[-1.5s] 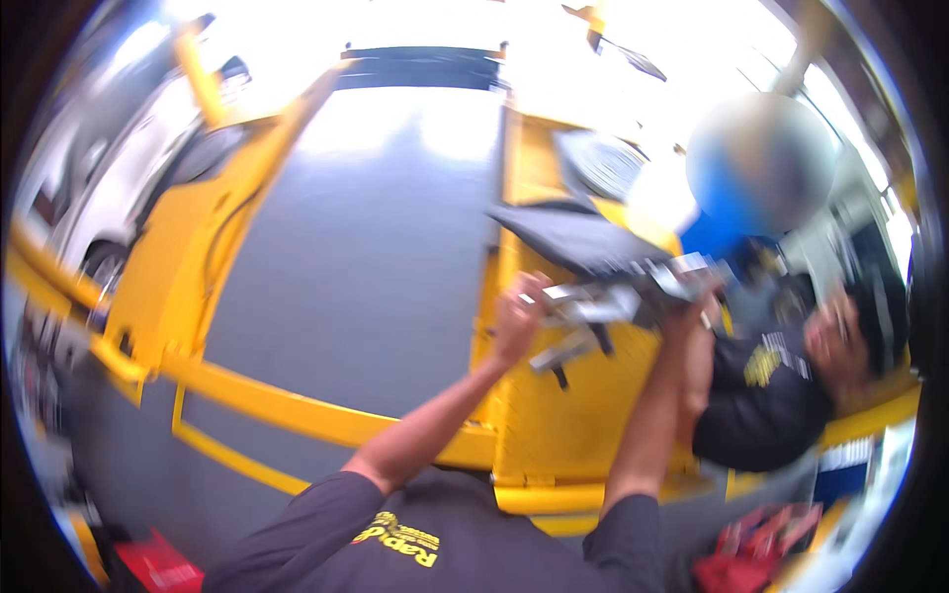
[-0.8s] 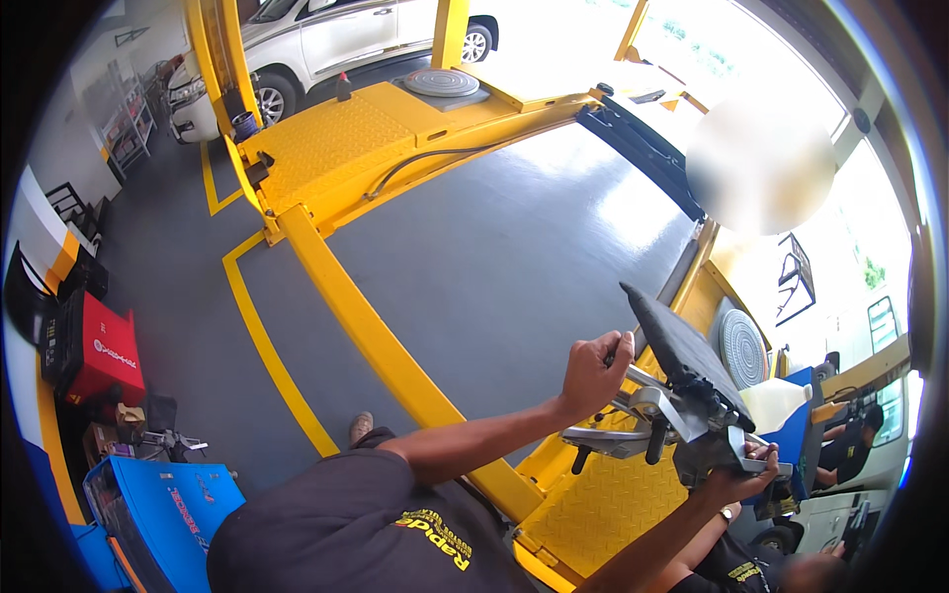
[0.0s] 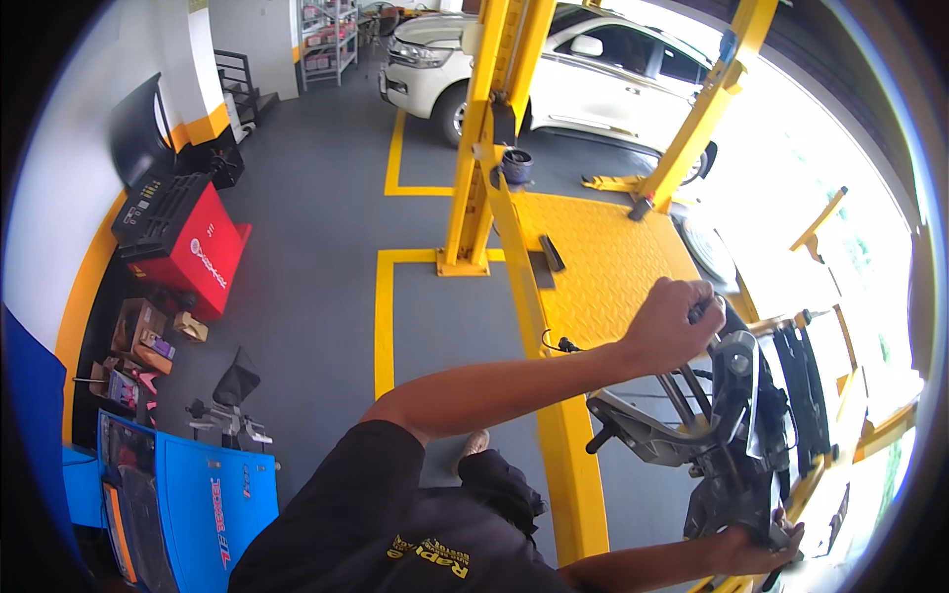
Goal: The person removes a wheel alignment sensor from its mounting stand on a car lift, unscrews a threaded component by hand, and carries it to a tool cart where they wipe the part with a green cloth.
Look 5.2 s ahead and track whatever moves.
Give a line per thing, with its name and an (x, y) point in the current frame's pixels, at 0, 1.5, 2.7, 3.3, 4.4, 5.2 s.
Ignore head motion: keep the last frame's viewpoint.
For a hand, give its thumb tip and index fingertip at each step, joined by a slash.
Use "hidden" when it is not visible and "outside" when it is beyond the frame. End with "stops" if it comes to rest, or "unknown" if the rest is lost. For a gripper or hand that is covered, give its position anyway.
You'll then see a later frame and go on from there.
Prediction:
silver wheel alignment clamp with cloth-covered target: (734, 430) (634, 262) (639, 246) stops
black-handled metal clamp pin: (599, 439) (560, 214) (574, 217) stops
left hand: (721, 302)/(702, 324) (616, 169)/(611, 189) (614, 167)/(616, 189) (593, 173)/(597, 178) (637, 167)/(632, 182) (641, 164)/(628, 182)
right hand: (796, 541)/(801, 525) (685, 271)/(690, 280) (538, 242)/(543, 252) (588, 260)/(593, 256) (604, 171)/(590, 181) (604, 168)/(586, 168)

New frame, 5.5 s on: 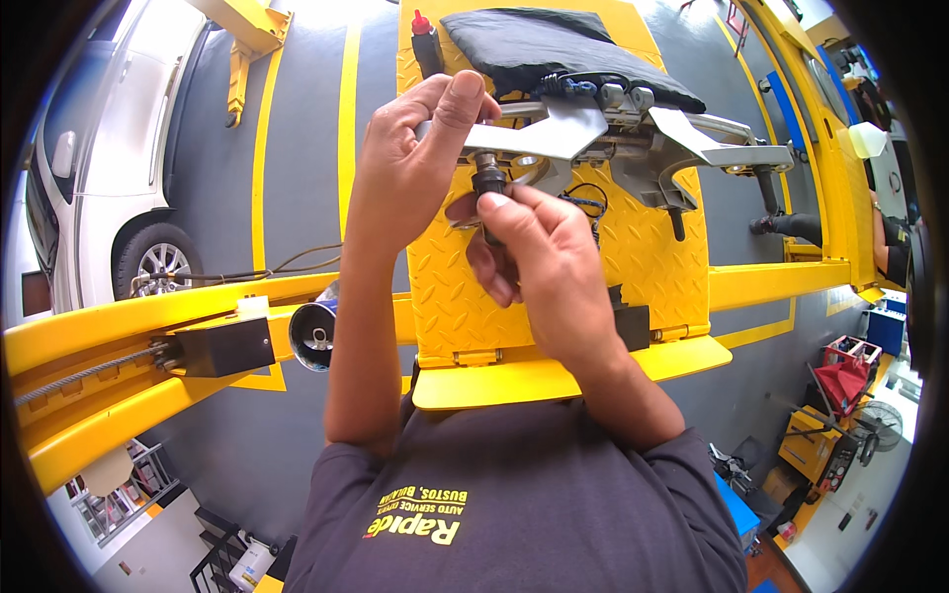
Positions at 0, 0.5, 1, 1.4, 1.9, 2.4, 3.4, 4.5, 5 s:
black-handled metal clamp pin: (488, 181) (490, 187) (530, 240) (468, 288) (358, 388) (316, 374) (309, 336) stops
left hand: (475, 69)/(487, 113) (490, 69)/(482, 119) (378, 176)/(373, 157) (396, 333)/(399, 284) (333, 427)/(320, 403) (300, 411)/(293, 397) (295, 365)/(291, 356) stops
right hand: (496, 179)/(460, 226) (487, 192)/(470, 249) (499, 272)/(485, 268) (435, 338)/(401, 299) (383, 380)/(340, 340) (353, 382)/(347, 349) (314, 359)/(313, 345) (296, 339)/(308, 357) (298, 340)/(313, 358)

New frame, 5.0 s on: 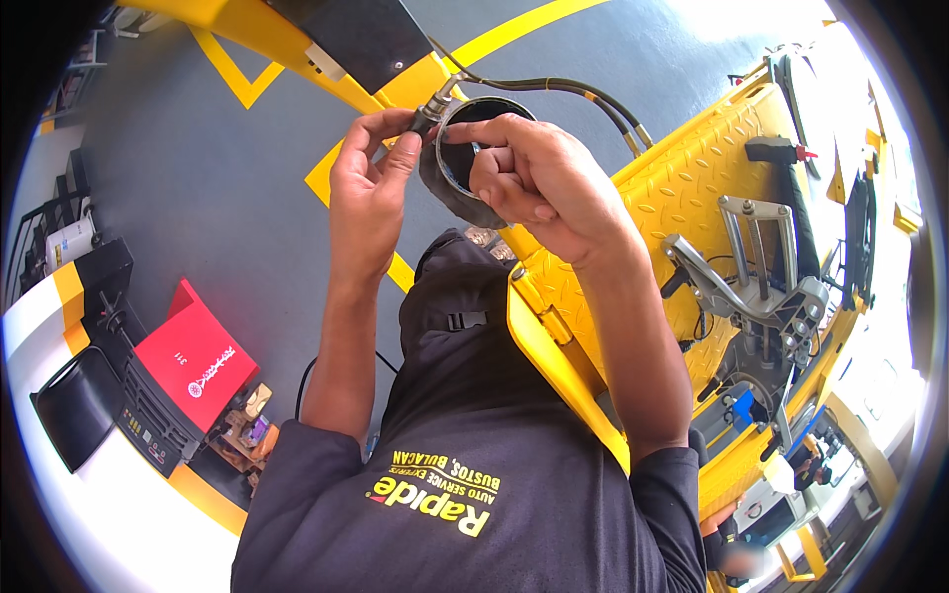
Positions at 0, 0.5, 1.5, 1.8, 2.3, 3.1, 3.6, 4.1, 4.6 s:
black-handled metal clamp pin: (427, 116) (421, 109) (421, 124) (424, 124) (427, 130) (669, 287) (713, 328) (713, 349) (716, 338)
left hand: (414, 132)/(413, 117) (407, 127)/(405, 111) (407, 145)/(405, 127) (412, 146)/(408, 128) (407, 141)/(409, 124) (667, 284)/(663, 248) (717, 326)/(716, 295) (710, 341)/(720, 318) (710, 336)/(719, 310)
right hand: (487, 130)/(471, 165) (586, 172)/(560, 126) (554, 187)/(536, 152) (553, 185)/(537, 156) (568, 212)/(535, 159) (659, 359)/(701, 321) (676, 372)/(704, 344) (672, 427)/(725, 363) (664, 429)/(736, 390)

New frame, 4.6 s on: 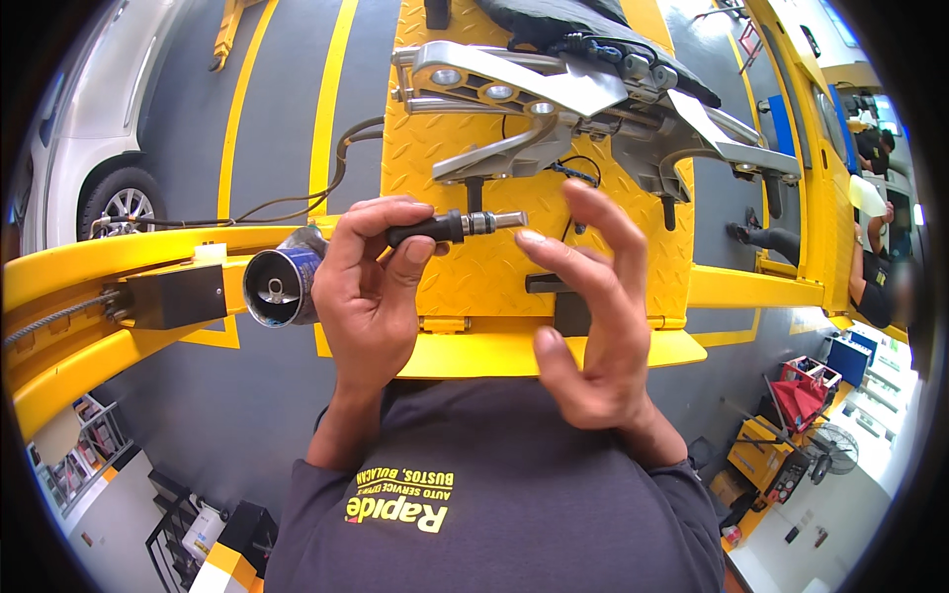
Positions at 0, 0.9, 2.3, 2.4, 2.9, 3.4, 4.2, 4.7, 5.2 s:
black-handled metal clamp pin: (452, 227) (471, 222) (492, 241) (491, 241) (490, 217) (470, 173) (487, 140) (498, 134) (502, 129)
left hand: (430, 240)/(418, 212) (440, 225)/(437, 215) (471, 258)/(456, 232) (471, 257)/(458, 234) (456, 232)/(449, 219) (439, 202)/(440, 199) (461, 165)/(468, 158) (453, 134)/(507, 149) (474, 102)/(510, 119)
right hand: (537, 339)/(521, 239) (544, 265)/(488, 231) (593, 351)/(537, 255) (572, 345)/(568, 236) (570, 280)/(519, 237) (652, 14)/outside outside outside outside

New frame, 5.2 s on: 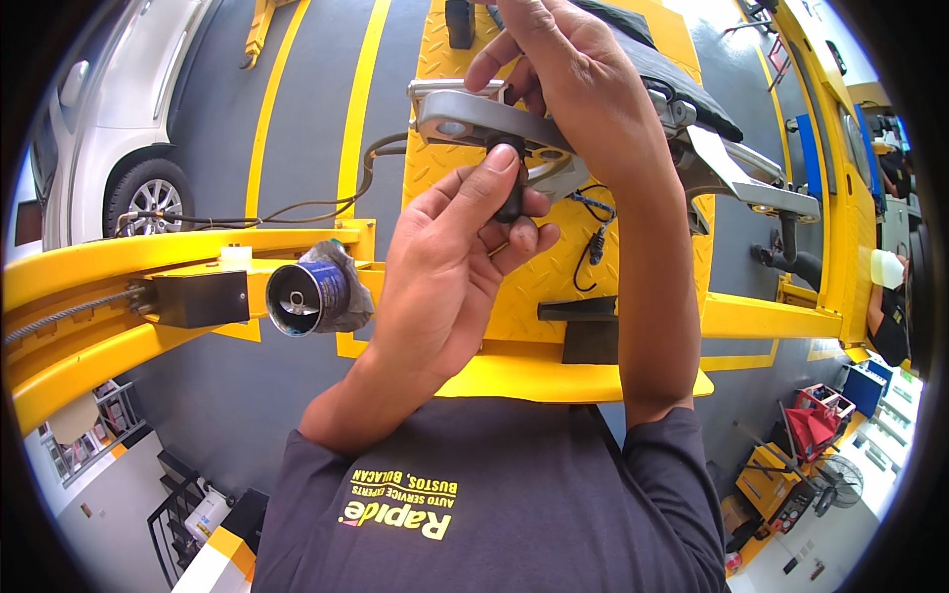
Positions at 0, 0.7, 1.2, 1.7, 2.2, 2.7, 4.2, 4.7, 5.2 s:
left hand: (483, 151)/(519, 166) (457, 165)/(524, 172) (462, 172)/(534, 178) (467, 169)/(533, 188) (463, 184)/(531, 190) (468, 179)/(539, 189) (463, 147)/(532, 179) (477, 227)/(466, 225) (503, 177)/(498, 170)
right hand: outside/(473, 25) outside/(470, 2) outside/(495, 15) outside/(480, 28) outside/(474, 28) outside/(463, 47) outside/(469, 48) (726, 206)/(715, 147) (481, 238)/(499, 250)

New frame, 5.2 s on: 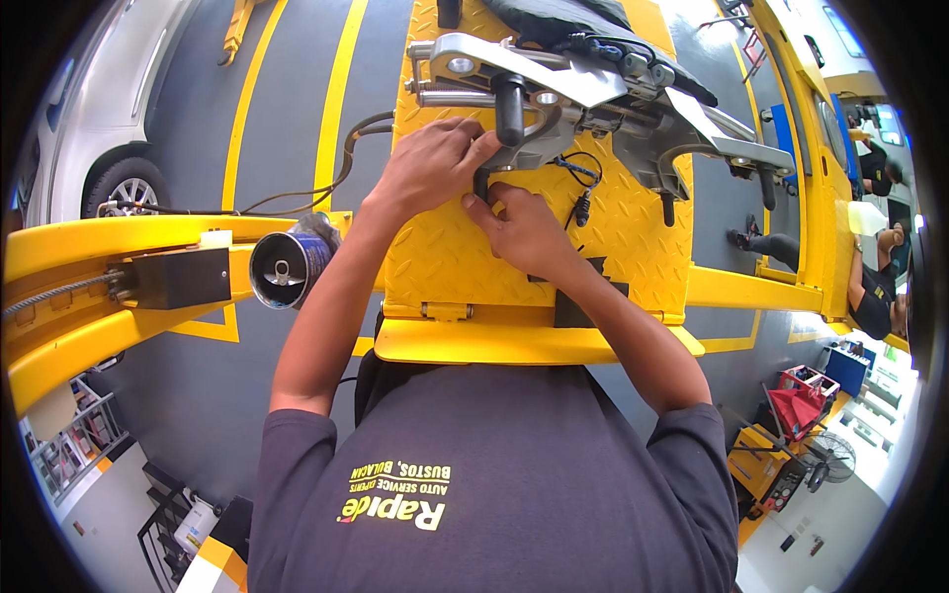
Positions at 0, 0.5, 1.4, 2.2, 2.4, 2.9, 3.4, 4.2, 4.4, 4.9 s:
black-handled metal clamp pin: (480, 187) (482, 190) (472, 212) (218, 310) (180, 360) (177, 316) (195, 287) (204, 291) (204, 288) (216, 269)
left hand: (489, 143)/(483, 140) (500, 134)/(484, 145) (420, 166)/(407, 167) (227, 326)/(232, 297) (191, 373)/(183, 354) (186, 323)/(175, 310) (209, 300)/(192, 278) (220, 316)/(203, 283) (218, 312)/(203, 281) (230, 290)/(218, 258)
right hand: (469, 203)/(485, 217) (467, 202)/(476, 233) (467, 228)/(464, 263) (460, 281)/(437, 271) (458, 284)/(433, 272) (344, 271)/(301, 262) (324, 310)/(291, 279) (319, 340)/(308, 305) (298, 341)/(294, 300) (229, 383)/(248, 278)

